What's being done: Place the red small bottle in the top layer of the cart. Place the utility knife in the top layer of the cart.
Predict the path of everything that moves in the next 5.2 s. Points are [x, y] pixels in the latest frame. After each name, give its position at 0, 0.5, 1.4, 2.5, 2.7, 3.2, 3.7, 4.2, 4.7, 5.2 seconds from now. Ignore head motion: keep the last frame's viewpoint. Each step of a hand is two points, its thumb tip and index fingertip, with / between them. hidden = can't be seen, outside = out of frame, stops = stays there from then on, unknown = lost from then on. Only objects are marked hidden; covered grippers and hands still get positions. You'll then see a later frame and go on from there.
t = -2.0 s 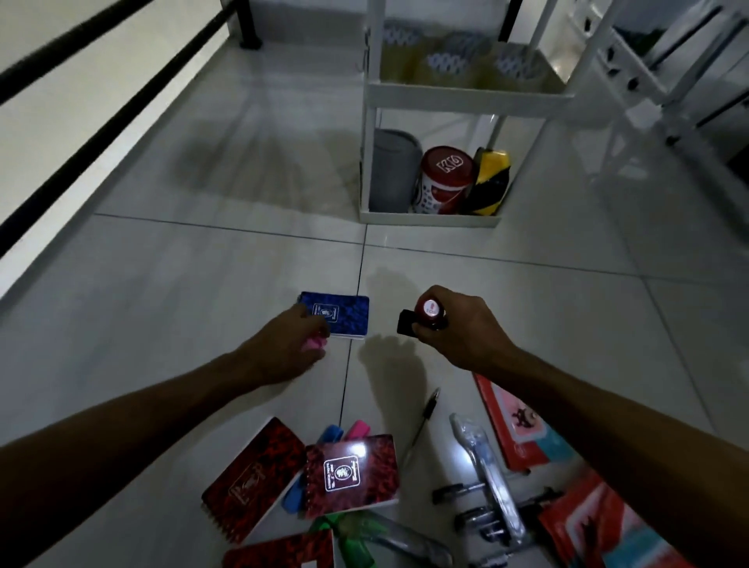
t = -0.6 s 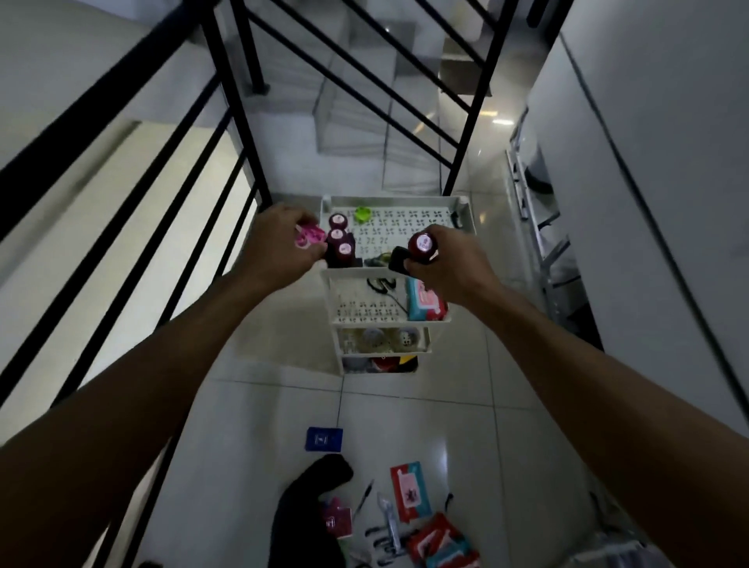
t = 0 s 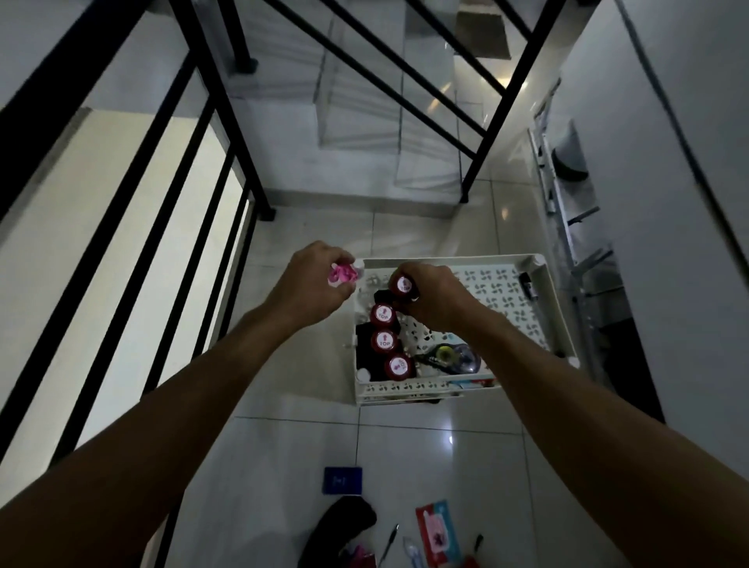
small red bottle with white round label: [403, 287] [377, 290] [375, 294] hidden hidden hidden hidden hidden hidden hidden
small pink plastic item: [343, 274] [366, 258] [440, 282] hidden hidden hidden hidden hidden hidden hidden
clear greenish utility knife: outside outside outside outside outside outside outside outside outside [377, 522]
blue utility knife in clear wrapper: [413, 554] [413, 554] [413, 554] [413, 554] [413, 554] [413, 554] [413, 554] [414, 556] [418, 544] [418, 507]
left hand: [355, 287]/[353, 260] [377, 273]/[377, 237] [352, 278]/[350, 255] outside outside outside/[372, 557] outside/[379, 555] outside outside/[390, 567] [374, 524]/[373, 510]
right hand: [396, 303]/[397, 286] [409, 306]/[386, 280] [449, 277]/[457, 261] outside outside outside/[423, 557] outside/[426, 562] outside/[419, 553] [416, 558]/[420, 542] [417, 521]/[422, 502]

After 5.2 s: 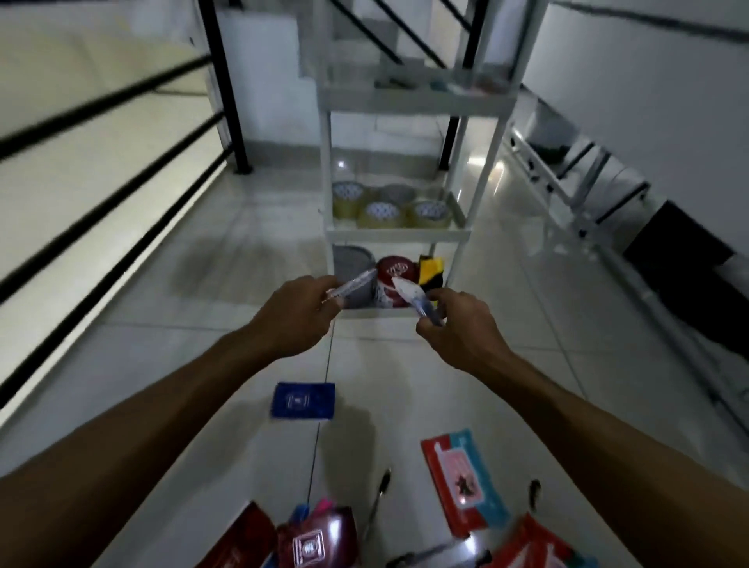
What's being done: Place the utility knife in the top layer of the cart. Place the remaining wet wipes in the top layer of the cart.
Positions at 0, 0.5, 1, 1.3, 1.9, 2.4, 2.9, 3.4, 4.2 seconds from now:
clear greenish utility knife: [349, 287] [299, 109] [389, 44] [398, 63] [417, 84] [417, 90] stops
blue utility knife in clear wrapper: [419, 300] [476, 118] [440, 49] [427, 70] [432, 71] [443, 69] stops
red and teal wet wipes packs: [532, 547] [532, 547] [532, 547] [532, 547] [532, 547] [532, 547] [532, 547] [532, 547] outside
left hand: [343, 294]/[343, 290] [317, 112]/[301, 116] [409, 43]/[385, 59] [419, 71]/[394, 75] [410, 69]/[407, 81] [382, 112]/[355, 59] [351, 367]/[342, 329] [431, 512]/[431, 468] outside/[531, 558]
right hand: [419, 317]/[425, 297] [467, 130]/[481, 104] [434, 46]/[443, 38] [425, 75]/[436, 74] [444, 68]/[439, 67] [444, 125]/[453, 77] [410, 341]/[416, 307] [505, 514]/[510, 463] outside

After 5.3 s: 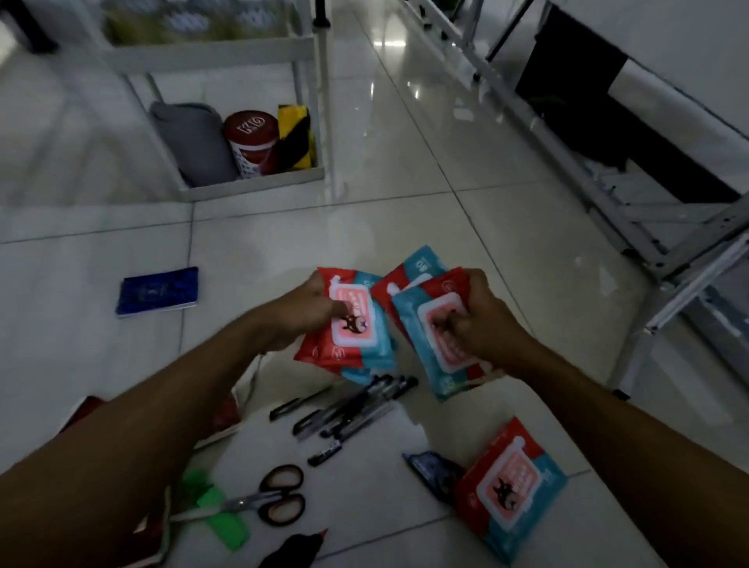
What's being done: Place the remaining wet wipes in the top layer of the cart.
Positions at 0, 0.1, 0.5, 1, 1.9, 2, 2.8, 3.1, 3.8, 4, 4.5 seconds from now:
red and teal wet wipes packs: [349, 319] [323, 306] [177, 169] outside outside outside hidden hidden hidden outside outside
red and teal wet wipes packs: [440, 327] [417, 308] [344, 151] outside outside outside outside outside outside outside outside
left hand: [350, 313]/[361, 295] [321, 306]/[335, 281] [170, 142]/[167, 142] outside outside outside outside outside outside outside outside
right hand: [437, 315]/[451, 279] [414, 291]/[433, 266] [347, 127]/[385, 94] outside outside outside outside outside outside outside outside

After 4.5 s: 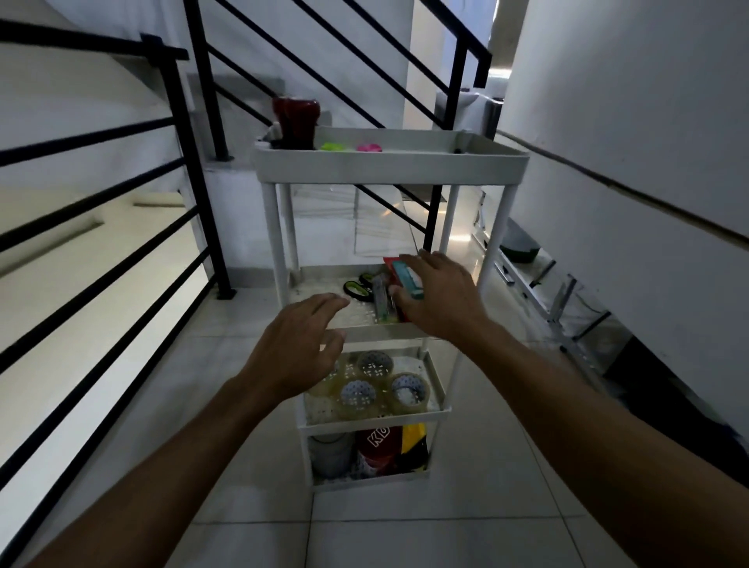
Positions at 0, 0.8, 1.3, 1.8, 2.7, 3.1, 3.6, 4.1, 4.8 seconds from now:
red and teal wet wipes packs: [404, 279] hidden hidden hidden hidden [429, 292] stops
red and teal wet wipes pack: outside outside outside outside outside [349, 565] [331, 382] [355, 254] [430, 264]
red and teal wet wipes pack: outside outside outside outside outside [484, 538] [435, 343] [405, 258] [445, 286]
left hand: [344, 335]/[345, 301] outside outside outside outside outside [357, 405]/[306, 355] [370, 246]/[339, 236] [452, 258]/[408, 240]
right hand: [391, 287]/[406, 252] outside outside outside outside outside/[521, 524] [427, 378]/[461, 326] [390, 262]/[428, 251] [435, 314]/[455, 280]

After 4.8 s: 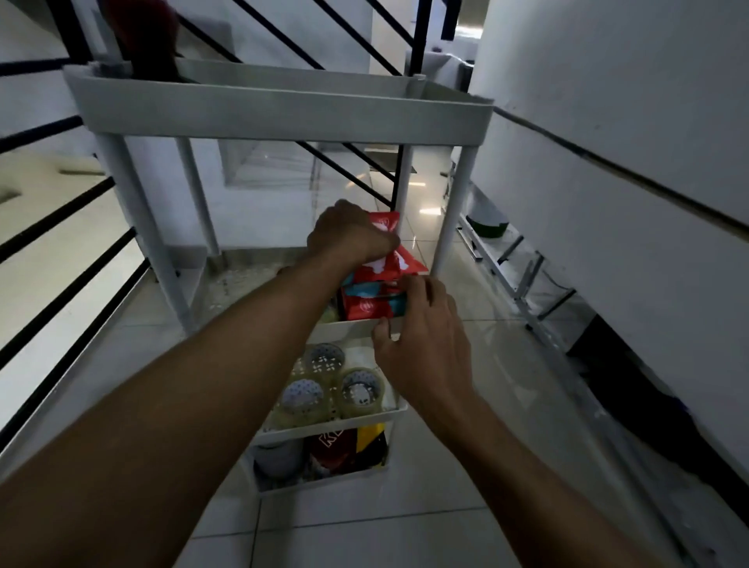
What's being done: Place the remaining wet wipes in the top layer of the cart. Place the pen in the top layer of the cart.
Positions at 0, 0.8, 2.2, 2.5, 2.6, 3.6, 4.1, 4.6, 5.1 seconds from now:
left hand: [403, 240]/[351, 217] [382, 262]/[349, 245] outside outside outside outside outside outside outside
right hand: [378, 315]/[403, 270] [396, 359]/[427, 303] outside outside outside outside outside outside outside

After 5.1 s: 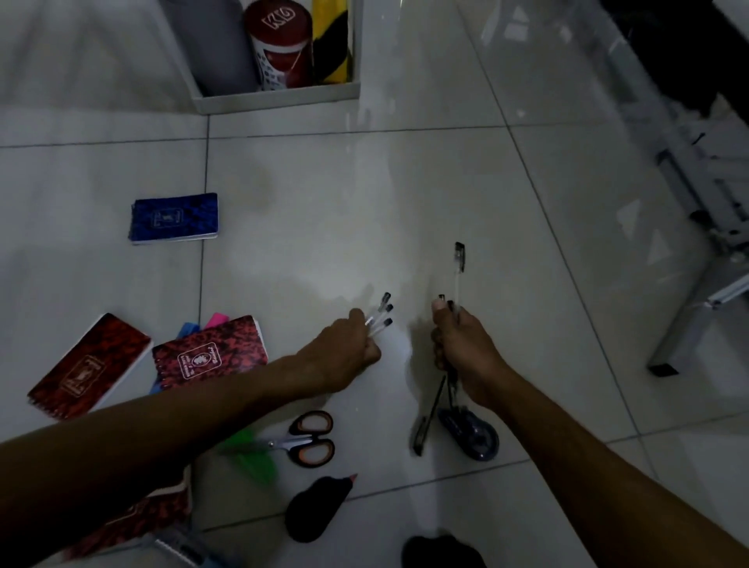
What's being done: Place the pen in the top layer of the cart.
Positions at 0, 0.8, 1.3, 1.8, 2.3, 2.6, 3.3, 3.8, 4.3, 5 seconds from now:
bunch of clear pens with black caps: [451, 340] outside hidden hidden hidden hidden hidden hidden hidden hidden
left hand: [367, 343]/[360, 336] outside unknown
right hand: [439, 295]/[436, 321] outside unknown

